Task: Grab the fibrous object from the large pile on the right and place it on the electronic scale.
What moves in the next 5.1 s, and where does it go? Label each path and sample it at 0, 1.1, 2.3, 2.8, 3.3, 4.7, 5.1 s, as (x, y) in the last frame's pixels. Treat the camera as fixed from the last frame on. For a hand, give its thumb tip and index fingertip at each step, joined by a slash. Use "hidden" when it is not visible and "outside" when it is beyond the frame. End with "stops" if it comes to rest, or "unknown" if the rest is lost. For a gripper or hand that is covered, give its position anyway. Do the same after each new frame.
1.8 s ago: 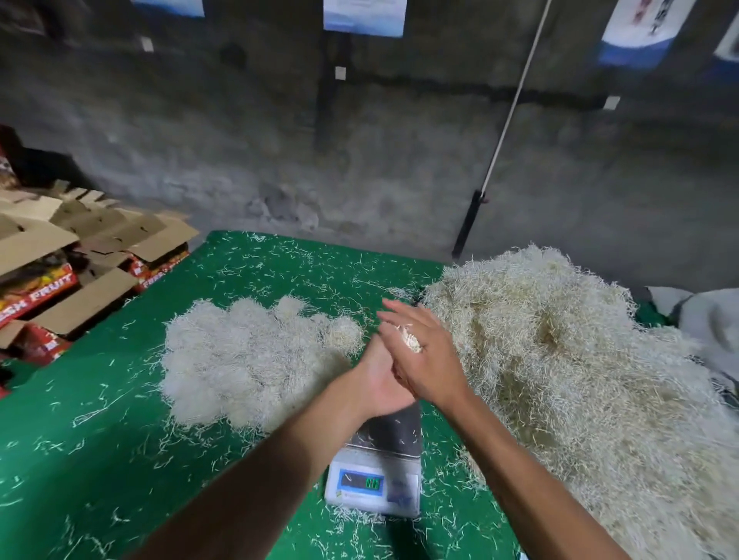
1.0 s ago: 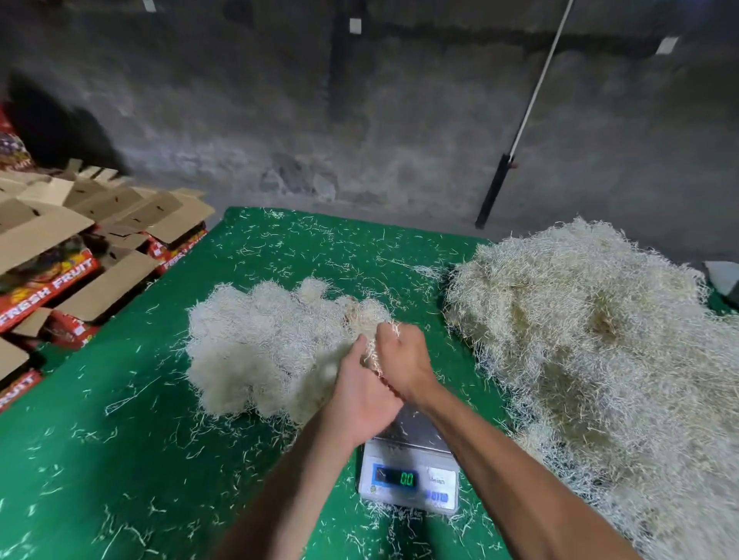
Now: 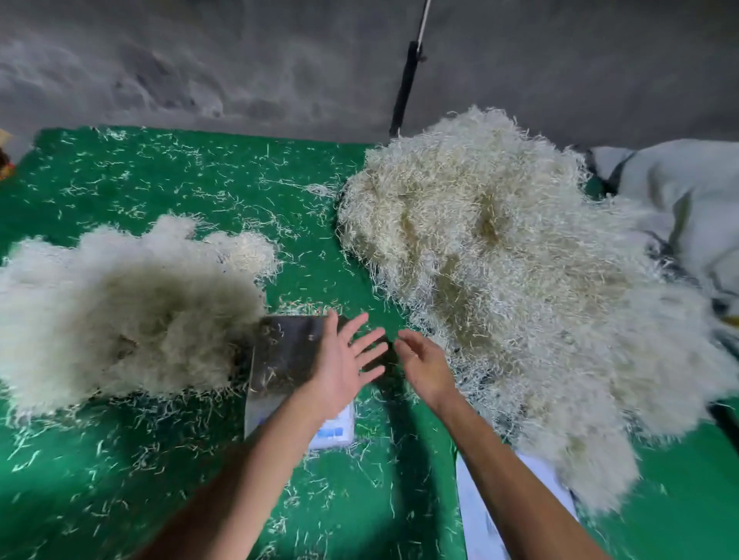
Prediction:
bundle of pale shredded fibers: hidden (413, 406) (398, 449) (372, 391) (294, 307) (319, 243) (293, 274)
left hand: (336, 311)/(371, 316) (408, 411)/(411, 408) (393, 478)/(383, 413) (361, 391)/(383, 393) (276, 295)/(298, 291) (359, 237)/(303, 236) (328, 279)/(320, 278)
right hand: (396, 345)/(392, 334) (407, 360)/(412, 337) (416, 408)/(407, 420) (395, 388)/(377, 392) (329, 310)/(347, 286) (375, 229)/(363, 231) (344, 243)/(328, 227)

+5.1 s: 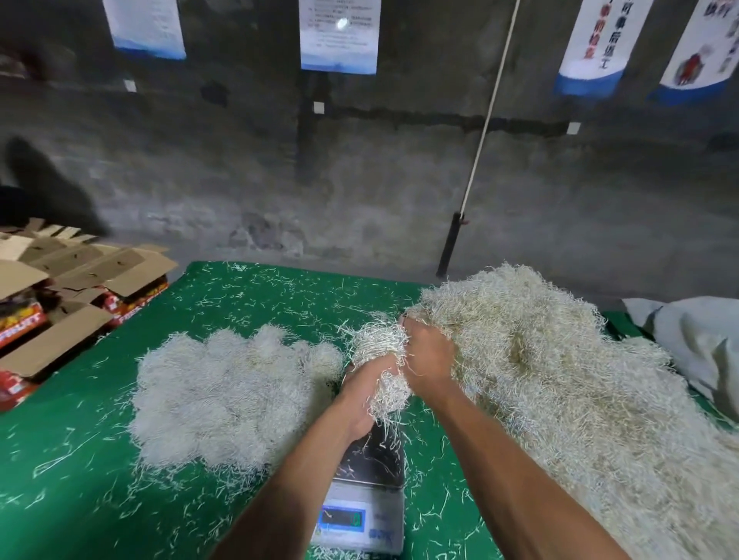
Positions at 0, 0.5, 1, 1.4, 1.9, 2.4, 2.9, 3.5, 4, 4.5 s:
bundle of pale shredded fibers: (380, 364) (359, 357) (364, 415) (365, 433) (365, 438) (365, 438) (369, 428) (402, 416) (397, 395) (358, 410)
left hand: (406, 367)/(399, 367) (356, 349)/(359, 364) (337, 411)/(335, 415) (339, 407)/(336, 416) (309, 425)/(311, 437) (307, 441)/(308, 456) (356, 392)/(329, 398) (406, 393)/(381, 408) (415, 383)/(399, 389) (353, 382)/(344, 397)
right hand: (412, 349)/(402, 337) (356, 336)/(367, 358) (392, 399)/(419, 397) (410, 415)/(411, 437) (425, 444)/(422, 465) (422, 464)/(423, 481) (407, 418)/(411, 429) (407, 411)/(413, 411) (425, 380)/(422, 384) (448, 429)/(466, 430)

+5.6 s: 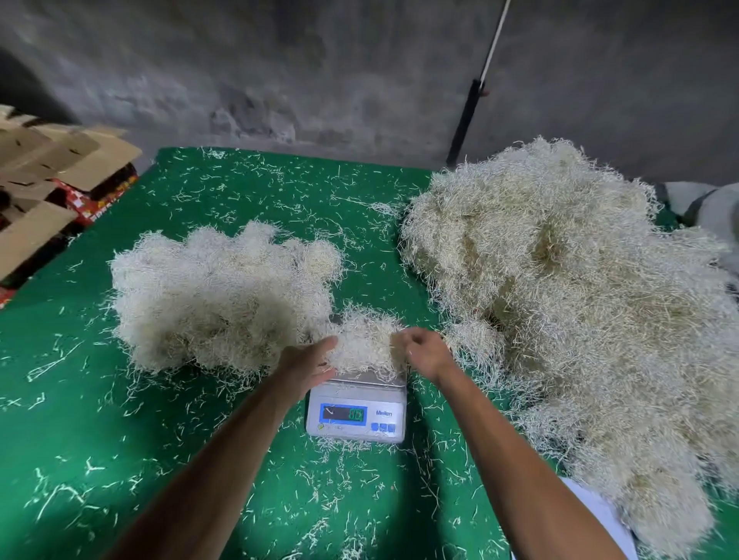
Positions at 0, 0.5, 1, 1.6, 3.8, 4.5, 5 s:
bundle of pale shredded fibers: (365, 341) (361, 348) (361, 348) (369, 324) (355, 347) stops
clump of pale shredded fibers: (473, 344) (473, 344) (473, 344) (473, 344) (469, 360) (468, 352) (468, 352)
left hand: (341, 343)/(327, 354) (309, 357)/(309, 370) (281, 365)/(293, 375) (382, 299)/(348, 314) (339, 321)/(346, 331) (373, 364)/(346, 344) (338, 348)/(333, 355)
right hand: (398, 335)/(395, 346) (411, 365)/(410, 377) (409, 372)/(420, 371) (372, 314)/(382, 321) (444, 317)/(452, 323) (383, 315)/(389, 339) (386, 330)/(393, 319)

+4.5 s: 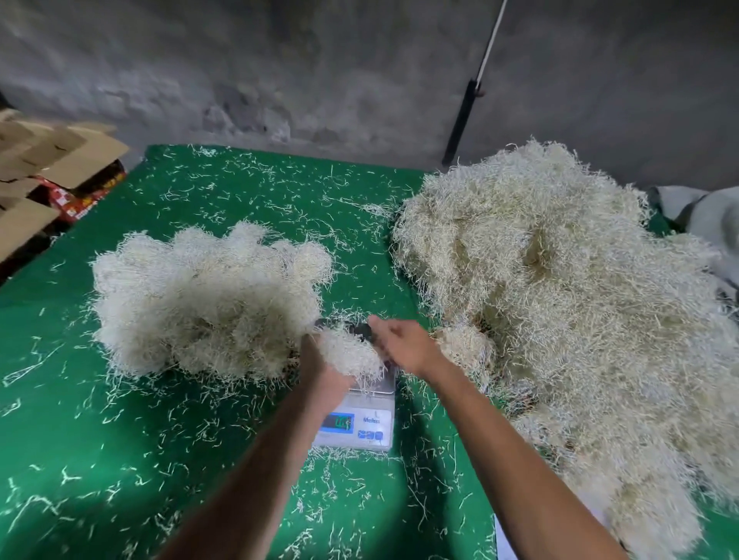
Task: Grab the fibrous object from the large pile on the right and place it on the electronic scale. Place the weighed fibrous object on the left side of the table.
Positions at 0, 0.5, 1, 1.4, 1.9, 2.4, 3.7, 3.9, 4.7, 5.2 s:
bundle of pale shredded fibers: (348, 352) (344, 348) (346, 358) (346, 358) (346, 358) (346, 358) (254, 378) (199, 399) (133, 439) (133, 439)
left hand: (360, 370)/(333, 350) (325, 354)/(320, 361) (294, 373)/(309, 399) (292, 404)/(316, 434) (378, 444)/(386, 461) (357, 446)/(359, 451) (240, 364)/(272, 359) (203, 381)/(195, 375) (203, 396)/(241, 388) (411, 349)/(432, 357)
right hand: (370, 321)/(376, 346) (374, 335)/(382, 324) (407, 379)/(413, 370) (405, 439)/(410, 425) (441, 417)/(453, 393) (437, 397)/(436, 391) (242, 335)/(229, 327) (154, 410)/(159, 386) (215, 327)/(202, 351) (430, 338)/(447, 324)

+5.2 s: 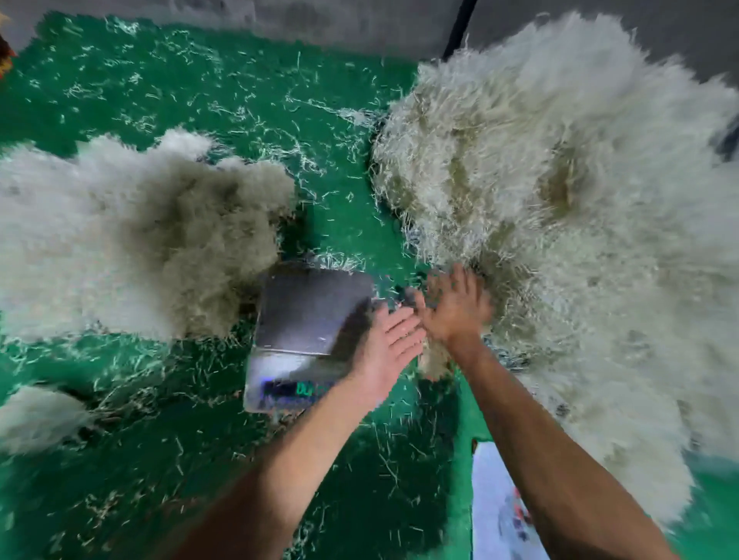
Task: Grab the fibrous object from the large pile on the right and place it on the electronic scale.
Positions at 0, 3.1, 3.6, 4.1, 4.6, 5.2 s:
clump of pale shredded fibers: (450, 318) (382, 239) outside hidden (314, 111) (319, 297)
left hand: (387, 308)/(414, 316) (399, 275)/(367, 220) unknown
right hand: (413, 289)/(435, 270) (406, 289)/(437, 253) (446, 20)/(447, 47) unknown

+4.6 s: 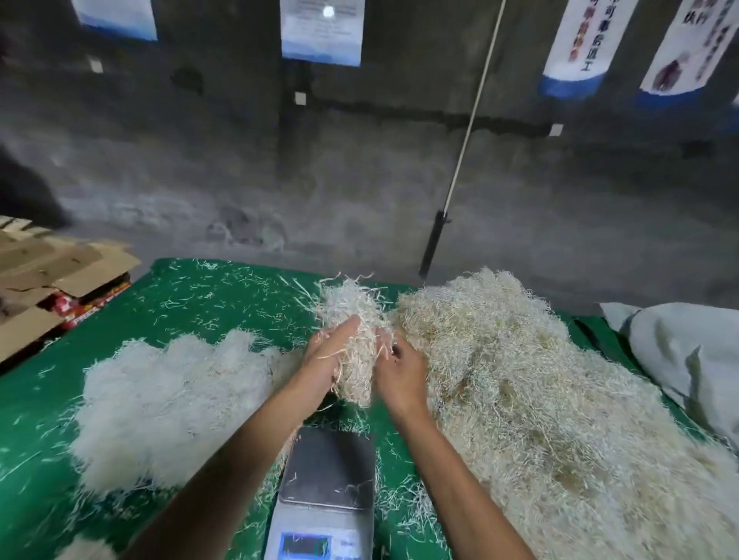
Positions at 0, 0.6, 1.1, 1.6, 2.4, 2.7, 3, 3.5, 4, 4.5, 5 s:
clump of pale shredded fibers: (353, 335) (335, 456) (335, 456) (335, 456) (342, 456) (334, 460) (342, 460) (356, 455) (334, 446) (350, 448) (338, 453)
left hand: (363, 315)/(339, 317) (314, 447)/(294, 453) (279, 486)/(284, 485) outside (337, 451)/(337, 434) (363, 454)/(351, 420) (360, 450)/(348, 422) (365, 454)/(355, 433) (341, 432)/(327, 424) (334, 447)/(340, 420) (306, 467)/(298, 432)
right hand: (379, 331)/(378, 331) (366, 443)/(363, 464) (400, 504)/(382, 528) outside (340, 501)/(369, 481) (344, 505)/(357, 487) (395, 467)/(403, 456) (373, 433)/(386, 428) (414, 442)/(421, 440) (369, 437)/(368, 432) (388, 464)/(387, 470)

